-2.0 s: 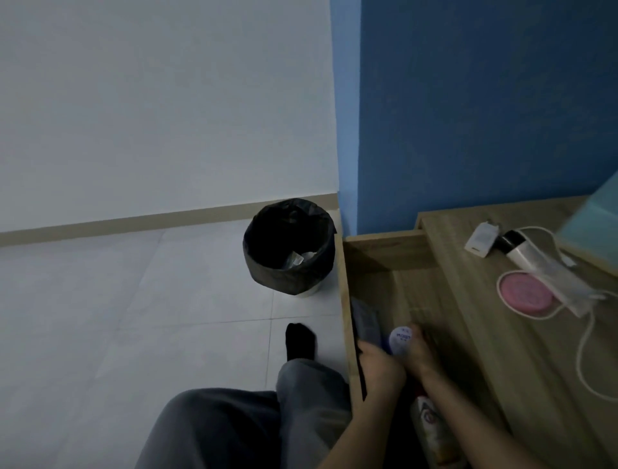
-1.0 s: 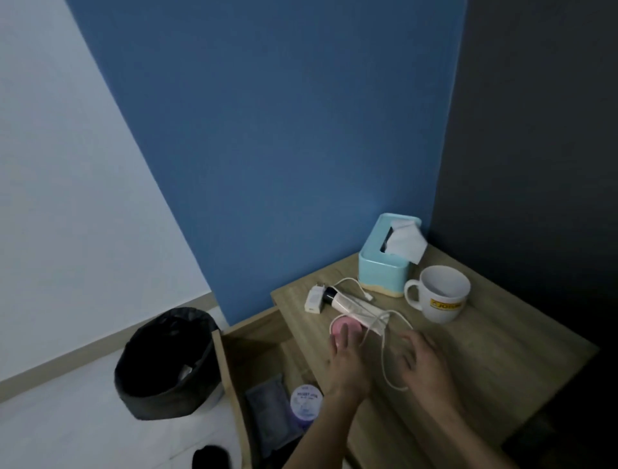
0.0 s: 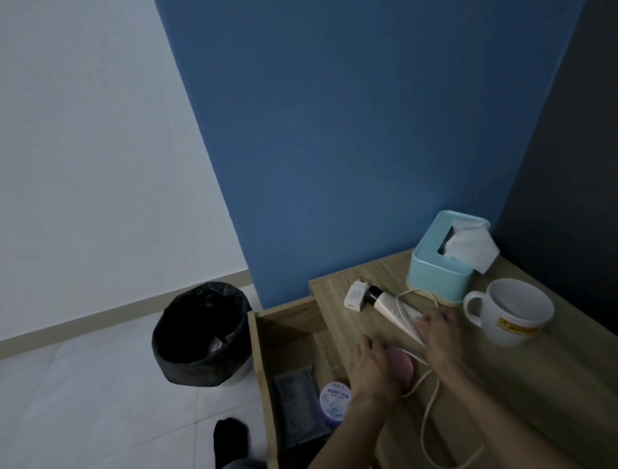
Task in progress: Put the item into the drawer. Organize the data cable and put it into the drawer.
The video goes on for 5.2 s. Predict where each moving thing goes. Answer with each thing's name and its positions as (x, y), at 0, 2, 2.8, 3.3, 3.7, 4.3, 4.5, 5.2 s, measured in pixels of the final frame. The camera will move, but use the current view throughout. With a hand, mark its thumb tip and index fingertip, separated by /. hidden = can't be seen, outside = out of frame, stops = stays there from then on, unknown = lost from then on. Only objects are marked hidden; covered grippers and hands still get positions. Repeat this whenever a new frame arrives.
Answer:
pink round compact: (399, 366) hidden (282, 359) (282, 359) (282, 359) (282, 359) (282, 359) hidden
cream tube with black cap: (397, 312) hidden (319, 362) stops
white charger plug: (356, 295) (356, 295) (349, 295) (314, 346) (316, 381) (319, 446) (319, 446) hidden
white USB data cable: (434, 382) (434, 382) (434, 382) (434, 382) (434, 382) (378, 373) (388, 369) hidden
gray translucent pouch: (300, 405) (300, 405) (300, 405) (300, 405) (279, 412) (246, 434) (246, 434) hidden

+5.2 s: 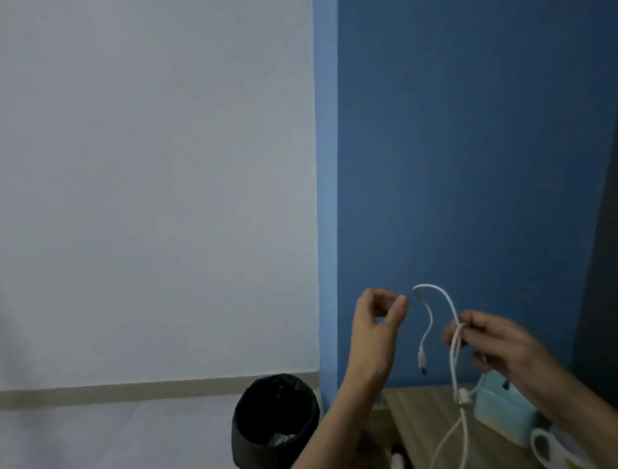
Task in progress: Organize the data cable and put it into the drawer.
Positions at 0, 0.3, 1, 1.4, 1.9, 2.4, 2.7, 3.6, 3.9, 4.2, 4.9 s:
white USB data cable: (455, 348) (418, 300) (289, 199) (250, 98) (218, 202) (212, 197) (185, 254) (215, 218) (204, 205) (228, 212) (224, 205)
left hand: (408, 299)/(401, 296) (360, 270)/(368, 284) (264, 180)/(276, 225) (224, 119)/(255, 136) (229, 138)/(312, 186) (218, 150)/(285, 125) (201, 249)/(274, 185) (248, 224)/(299, 158) (228, 224)/(269, 150) (256, 214)/(297, 253) (240, 152)/(287, 179)
right hand: (456, 338)/(446, 340) (449, 309)/(405, 310) (306, 160)/(303, 222) (259, 60)/(286, 150) (201, 148)/(207, 184) (200, 263)/(172, 297) (210, 286)/(220, 306) (215, 270)/(232, 303) (209, 295)/(226, 326) (204, 226)/(251, 230) (227, 162)/(229, 186)

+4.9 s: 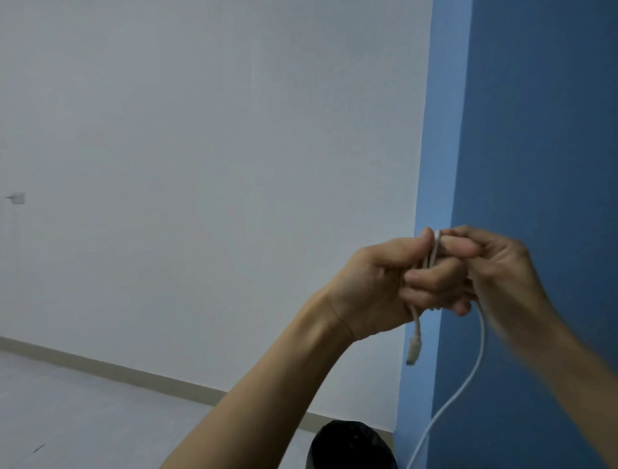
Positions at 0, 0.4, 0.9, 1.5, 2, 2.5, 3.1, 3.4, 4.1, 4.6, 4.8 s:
white USB data cable: (431, 266) (407, 258) (443, 270) (419, 261) (445, 298) (426, 281) (424, 302) (436, 301) (442, 299) (430, 290) (436, 286)
left hand: (448, 234)/(500, 260) (420, 243)/(459, 224) (446, 269)/(484, 300) (432, 255)/(461, 235) (443, 281)/(488, 325) (440, 275)/(471, 245) (429, 285)/(468, 318) (450, 304)/(494, 308) (460, 291)/(486, 334) (436, 247)/(454, 303) (426, 234)/(438, 280)
right hand: (428, 236)/(421, 251) (406, 311)/(386, 315) (441, 263)/(460, 264) (418, 310)/(419, 344) (439, 275)/(453, 265) (412, 335)/(406, 361) (437, 282)/(443, 290) (451, 251)/(445, 266) (473, 287)/(445, 285) (461, 273)/(434, 262) (450, 269)/(443, 258)

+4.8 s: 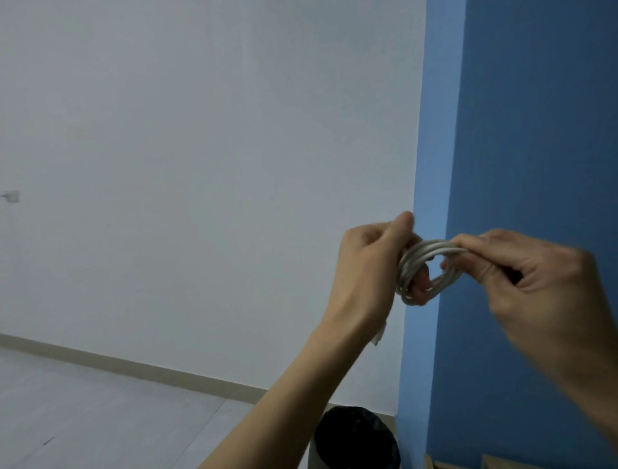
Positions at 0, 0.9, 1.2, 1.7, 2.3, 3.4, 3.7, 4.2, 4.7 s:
white USB data cable: (428, 271) (443, 269) (436, 276) (445, 275) (436, 272) (440, 296) (441, 282) (462, 268) (459, 275)
left hand: (418, 218)/(430, 265) (405, 268)/(421, 257) (437, 289)/(414, 266) (436, 266)/(424, 264) (420, 265)/(438, 285) (437, 256)/(449, 273) (433, 245)/(449, 264) (447, 231)/(461, 253) (438, 241)/(454, 258)
right hand: (442, 253)/(436, 242) (462, 249)/(475, 289) (457, 262)/(465, 302) (469, 263)/(464, 306) (464, 249)/(463, 294) (470, 277)/(469, 298) (544, 291)/(497, 300) (483, 270)/(489, 265) (444, 280)/(427, 267)

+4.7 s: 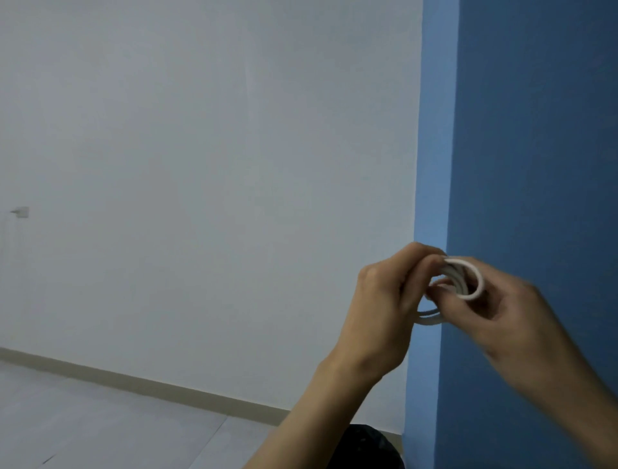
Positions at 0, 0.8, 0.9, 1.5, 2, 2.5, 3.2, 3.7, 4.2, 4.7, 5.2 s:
white USB data cable: (450, 289) (399, 296) (408, 295) (416, 290) (415, 288) (397, 301) (405, 291) (390, 288) (393, 292) (403, 299) (398, 308)
left hand: (430, 255)/(446, 272) (397, 272)/(405, 289) (403, 270)/(413, 288) (409, 261)/(430, 271) (394, 260)/(414, 262) (388, 274)/(403, 278) (341, 299)/(375, 310) (382, 313)/(378, 276) (394, 285)/(381, 296) (388, 311)/(406, 313) (350, 303)/(367, 301)
right hand: (433, 294)/(420, 281) (477, 304)/(474, 303) (467, 307)/(464, 297) (407, 300)/(408, 291) (409, 290)/(393, 301) (432, 336)/(405, 323) (429, 281)/(416, 310) (397, 273)/(407, 315) (408, 291)/(401, 314) (418, 281)/(410, 322) (401, 302)/(426, 340)

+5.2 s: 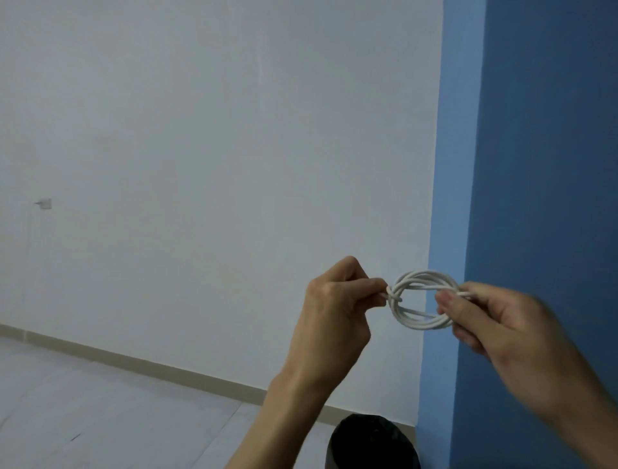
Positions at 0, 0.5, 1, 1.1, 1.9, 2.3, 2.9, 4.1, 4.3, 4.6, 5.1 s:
white USB data cable: (424, 299) (413, 303) (415, 322) (411, 319) (417, 315) (421, 317) (434, 304) (447, 325) (450, 327) (458, 320) (460, 346)
left hand: (371, 293)/(389, 291) (418, 270)/(430, 278) (415, 290)/(430, 306) (412, 289)/(427, 304) (418, 285)/(418, 280) (429, 285)/(433, 306) (413, 303)/(439, 334) (436, 329)/(420, 383) (435, 322)/(420, 389) (459, 334)/(462, 324) (451, 355)/(457, 346)
right hand: (430, 292)/(456, 333) (419, 309)/(414, 291) (514, 329)/(457, 320) (532, 305)/(452, 331) (447, 333)/(417, 348) (450, 328)/(416, 310) (460, 305)/(436, 316) (496, 325)/(445, 327) (487, 338)/(437, 332) (516, 339)/(448, 320) (513, 384)/(452, 322)

